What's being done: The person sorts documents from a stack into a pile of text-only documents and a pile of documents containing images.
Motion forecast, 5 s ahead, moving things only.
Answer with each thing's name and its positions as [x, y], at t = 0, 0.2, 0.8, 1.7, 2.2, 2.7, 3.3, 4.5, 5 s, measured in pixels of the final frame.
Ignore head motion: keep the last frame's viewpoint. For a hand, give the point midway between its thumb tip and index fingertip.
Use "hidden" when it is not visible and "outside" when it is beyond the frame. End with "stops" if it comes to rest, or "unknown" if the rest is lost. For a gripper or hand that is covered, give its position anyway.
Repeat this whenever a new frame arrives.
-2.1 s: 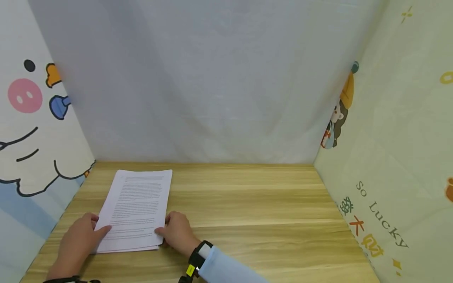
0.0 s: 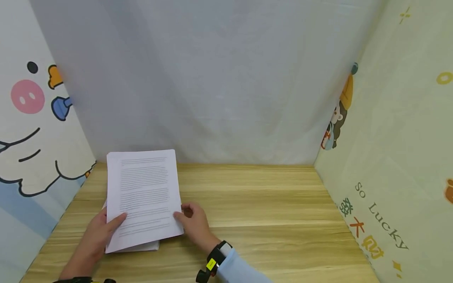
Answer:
white text-only document: [144, 198] [154, 197] [178, 196] [233, 197] [255, 197] [264, 196] [260, 207] [258, 208] [262, 207]
left hand: [129, 204] [136, 201] [161, 199] [211, 199] [233, 199] [242, 198] [239, 207] [232, 203] [183, 193]
right hand: [177, 205] [183, 200] [203, 201] [254, 201] [276, 201] [286, 201] [279, 208] [278, 207] [238, 205]

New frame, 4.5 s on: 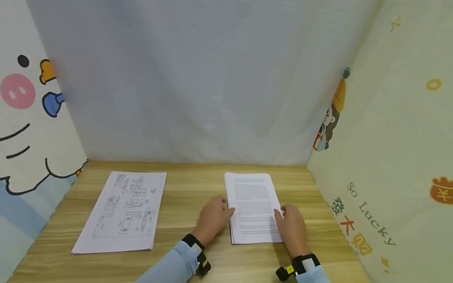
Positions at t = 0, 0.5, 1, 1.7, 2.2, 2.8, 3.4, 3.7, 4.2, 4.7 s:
technical drawing document: [125, 210] [125, 210] [125, 210] [125, 210] [129, 210] [128, 208] [126, 206] [125, 205] [128, 201] [134, 199]
left hand: [227, 202] [178, 192] [119, 198] [88, 214] [98, 219] [94, 214] unknown
right hand: [272, 206] [233, 204] [194, 209] [163, 217] [157, 220] [158, 220] [158, 220] [159, 219] [155, 215] [164, 213]

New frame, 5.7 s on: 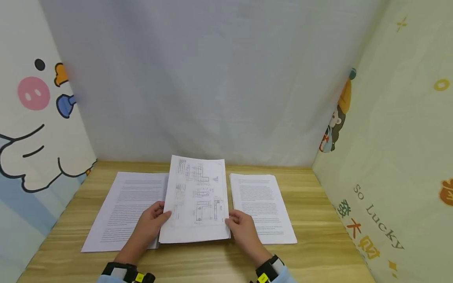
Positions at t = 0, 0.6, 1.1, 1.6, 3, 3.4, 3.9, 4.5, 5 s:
technical drawing document: [196, 199] [203, 199] [203, 208] [203, 209] [207, 208] stops
left hand: [172, 203] [179, 204] [180, 208] [178, 208] [152, 203] [116, 202] [98, 207] [105, 214] [104, 214]
right hand: [222, 211] [228, 212] [226, 216] [227, 216] [225, 211] [212, 210] [178, 214] [163, 216] [164, 217]

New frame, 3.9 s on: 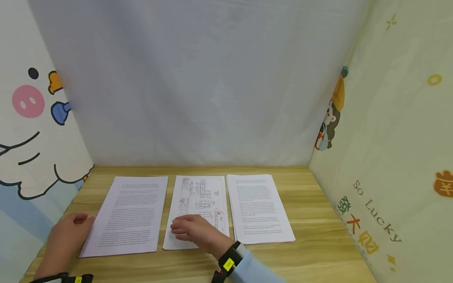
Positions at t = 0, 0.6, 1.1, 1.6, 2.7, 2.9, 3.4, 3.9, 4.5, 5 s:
white text-only document: [130, 215] [130, 215] [130, 213] [126, 212] [134, 203] [139, 202] [156, 201] [182, 200] [208, 198] [229, 198]
left hand: [95, 212] [102, 218] [101, 218] [95, 214] [106, 204] [110, 204] [132, 202] [160, 204] [186, 204] [206, 202]
right hand: [175, 216] [160, 219] [160, 219] [160, 220] [160, 215] [164, 214] [183, 209] [209, 206] [234, 204] [253, 204]

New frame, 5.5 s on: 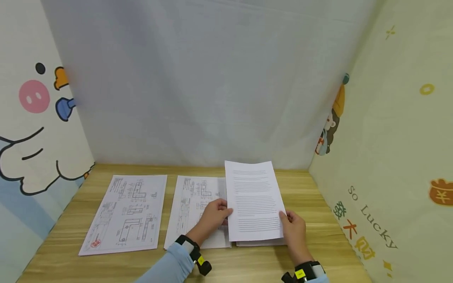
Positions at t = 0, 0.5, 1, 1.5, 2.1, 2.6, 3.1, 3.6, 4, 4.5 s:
white text-only document: [254, 200] [262, 201] [258, 209] stops
left hand: [229, 204] [237, 205] [235, 209] [233, 210] [233, 210] [229, 206] [186, 204] [128, 208] [90, 211] [95, 215]
right hand: [275, 207] [283, 206] [279, 210] [278, 214] [278, 214] [276, 208] [244, 209] [207, 212] [188, 211] [166, 215]

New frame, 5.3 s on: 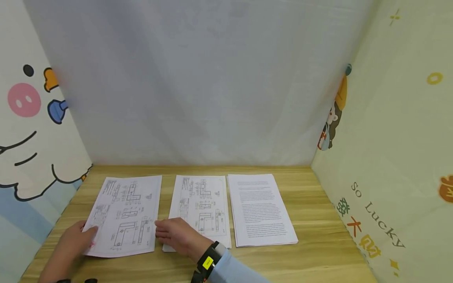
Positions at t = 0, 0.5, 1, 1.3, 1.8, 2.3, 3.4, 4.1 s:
technical drawing document with red stamp: [125, 215] [121, 209] [122, 205] [127, 202] [152, 200] [179, 200] [199, 209] hidden
right hand: [157, 219] [152, 222] [149, 219] [157, 216] [180, 215] [205, 217] [222, 223] unknown

